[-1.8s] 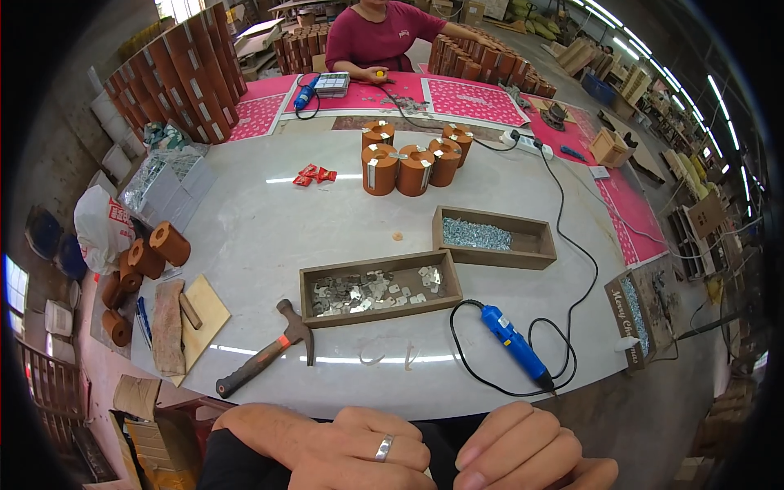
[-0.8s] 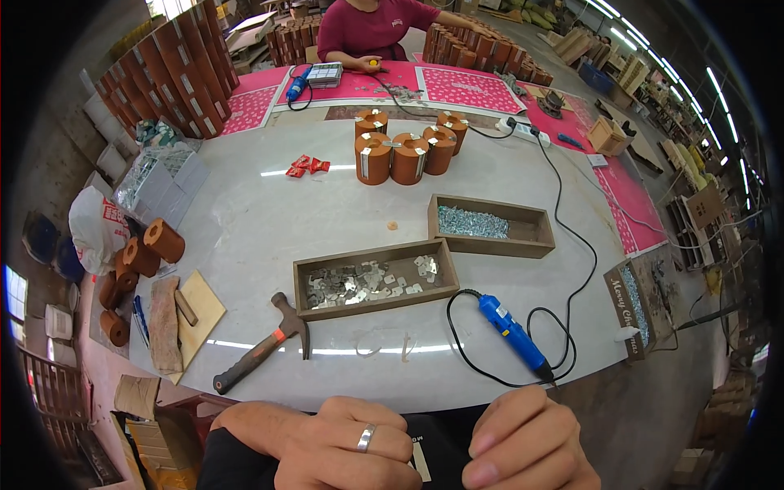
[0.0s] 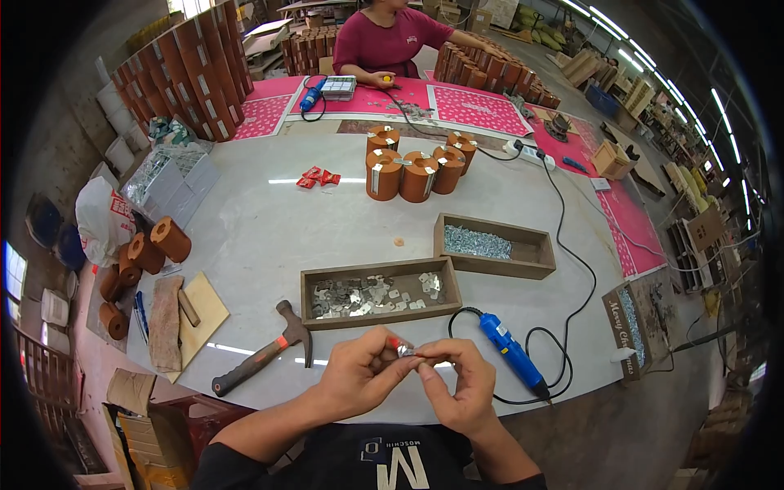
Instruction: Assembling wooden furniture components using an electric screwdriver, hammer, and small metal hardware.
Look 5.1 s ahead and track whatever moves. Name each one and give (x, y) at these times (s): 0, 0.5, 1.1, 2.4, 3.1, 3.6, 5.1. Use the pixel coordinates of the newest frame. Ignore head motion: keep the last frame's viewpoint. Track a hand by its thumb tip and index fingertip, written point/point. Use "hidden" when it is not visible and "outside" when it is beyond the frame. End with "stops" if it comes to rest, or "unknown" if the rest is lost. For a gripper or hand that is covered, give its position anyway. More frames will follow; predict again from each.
small red and silver wrapper: (402, 349) (80, 352) hidden hidden hidden hidden hidden
wooden tray of flat metal plates: (380, 293) (380, 293) (380, 293) (380, 293) (380, 293) (380, 293) (511, 290)
left hand: (412, 365)/(401, 348) (84, 370)/(95, 382) (266, 343)/(266, 337) (197, 264)/(198, 262) (376, 247)/(386, 251) (218, 328)/(211, 315) (182, 420)/(184, 426)
right hand: (427, 366)/(424, 351) (441, 348)/(443, 339) (469, 365)/(471, 356) (498, 376)/(499, 368) (480, 377)/(480, 371) (459, 370)/(471, 354) (518, 270)/(551, 278)

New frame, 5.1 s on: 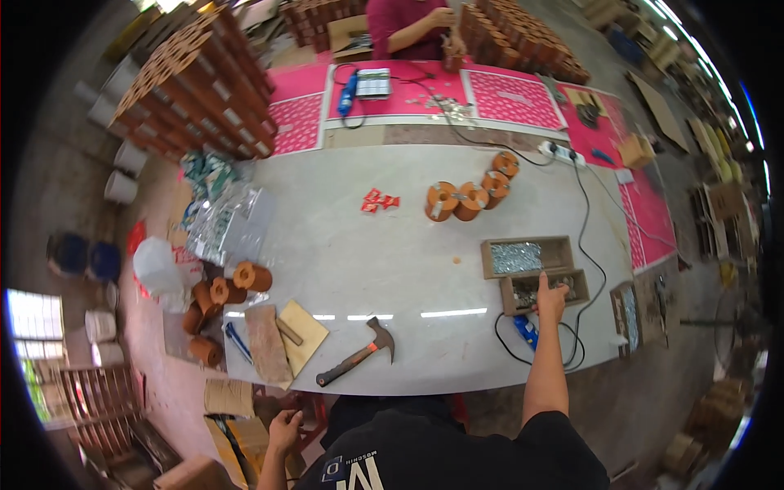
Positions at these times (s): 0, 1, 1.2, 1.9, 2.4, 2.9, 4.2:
wooden tray of flat metal plates: (543, 292) (412, 195) (365, 167) (325, 155) stops
wooden tray of bluish screws: (527, 256) (395, 225) (348, 184) (297, 172) stops
orange-brown wooden cylinder: (252, 277) (252, 277) (252, 277) (252, 274) (255, 349) (238, 409) (273, 385)
left hand: (301, 414)/(299, 416) (295, 411)/(295, 413) (283, 428)/(282, 429) (262, 355)/(249, 336) (275, 374)/(268, 341) (226, 413)/(248, 394) (242, 423)/(247, 424)
right hand: (549, 274)/(574, 280) (416, 210)/(398, 185) (358, 174)/(350, 165) (260, 286)/(259, 251) (267, 377)/(267, 326) (271, 298)/(263, 285) (263, 362)/(275, 348)

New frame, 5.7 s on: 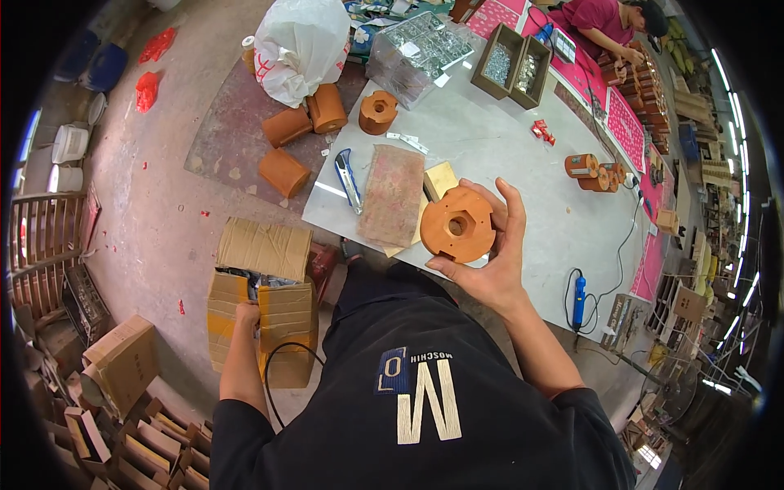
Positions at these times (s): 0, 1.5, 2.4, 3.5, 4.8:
orange-brown wooden cylinder: (458, 225) (328, 247) (324, 379) (329, 434) (245, 374)
orange-brown wooden cylinder: (377, 113) (357, 136) (254, 366) (287, 389) (183, 340)
orange-brown wooden cylinder: (283, 173) (283, 173) (283, 173) (283, 173) (214, 252)
left hand: (265, 305)/(265, 306) (354, 269)/(304, 219) (338, 395)/(288, 323) (299, 440)/(291, 373) (182, 386)/(211, 307)
right hand: (430, 264)/(499, 179) (355, 157)/(366, 84) (306, 388)/(210, 334) (300, 420)/(266, 354) (227, 276)/(210, 181)

